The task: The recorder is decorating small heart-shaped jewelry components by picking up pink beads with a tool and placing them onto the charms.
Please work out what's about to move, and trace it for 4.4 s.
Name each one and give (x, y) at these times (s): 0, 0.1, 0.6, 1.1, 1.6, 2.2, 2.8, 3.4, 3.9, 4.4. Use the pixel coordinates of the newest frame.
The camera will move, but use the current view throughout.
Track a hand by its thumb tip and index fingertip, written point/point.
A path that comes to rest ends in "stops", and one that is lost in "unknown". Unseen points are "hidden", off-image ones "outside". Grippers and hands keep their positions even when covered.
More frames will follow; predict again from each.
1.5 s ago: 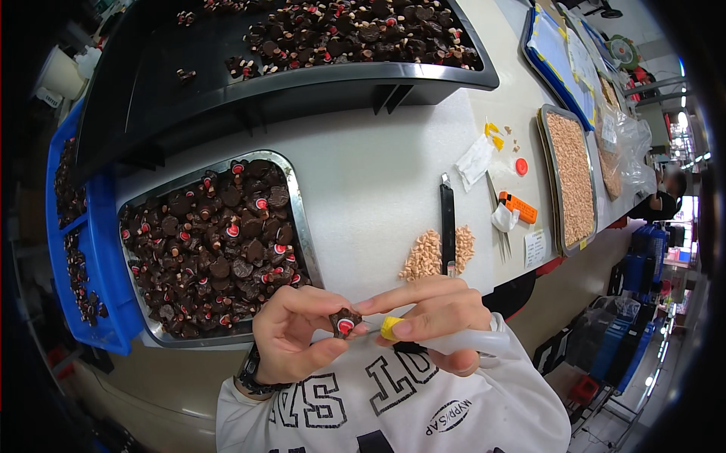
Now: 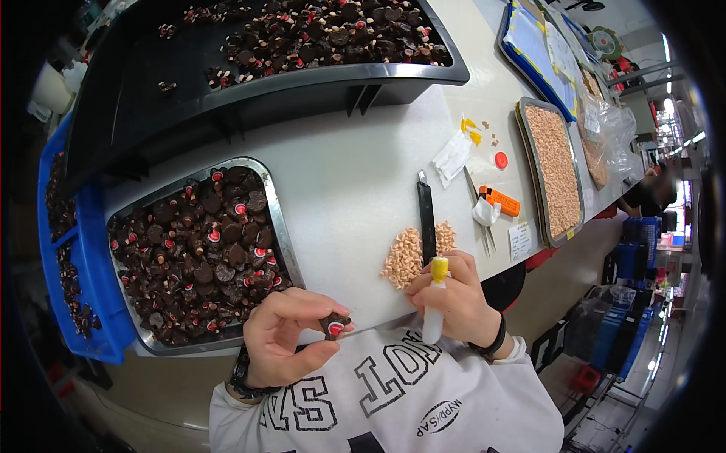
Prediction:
small dark brown charm with red emblem: (334, 325) (338, 327) (364, 346) (364, 353) (343, 326) (342, 331) (349, 340) (346, 336) (346, 334) (345, 325)
glue bottle with yellow cap: (434, 301) (434, 302) (440, 332) (427, 325) (425, 335) (412, 334) (496, 250) (471, 249) (473, 250) (432, 333)
tiny pale pink bead: hidden hidden (372, 333) (363, 335) (353, 337) (351, 344) hidden hidden hidden (347, 327)
left hand: (335, 346)/(321, 308) (337, 346)/(324, 308) (358, 360)/(374, 314) (358, 366)/(375, 308) (350, 342)/(332, 320) (346, 335)/(341, 332) (357, 346)/(347, 329) (356, 344)/(343, 323) (357, 344)/(344, 321) (355, 339)/(335, 309)
right hand: (422, 307)/(420, 299) (421, 306)/(419, 298) (386, 338)/(410, 351) (377, 326)/(398, 340) (360, 343)/(397, 347) (356, 340)/(392, 345) (476, 241)/(494, 236) (465, 246)/(466, 236) (464, 246)/(467, 239) (388, 322)/(397, 341)

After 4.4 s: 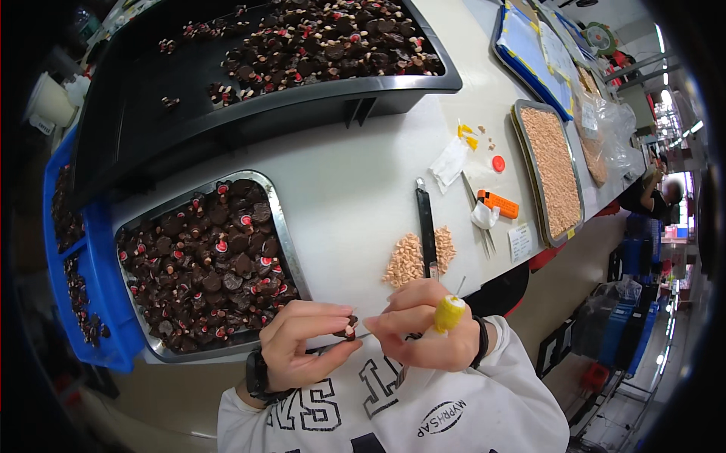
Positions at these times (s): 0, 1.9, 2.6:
small dark brown charm with red emblem: (347, 328) (354, 341) (346, 331)
glue bottle with yellow cap: (431, 334) (408, 327) (486, 330)
left hand: (358, 342)/(338, 314) (356, 348)/(352, 347) (357, 334)/(350, 312)
right hand: (389, 325)/(397, 343) (358, 360)/(388, 333) (443, 327)/(482, 313)

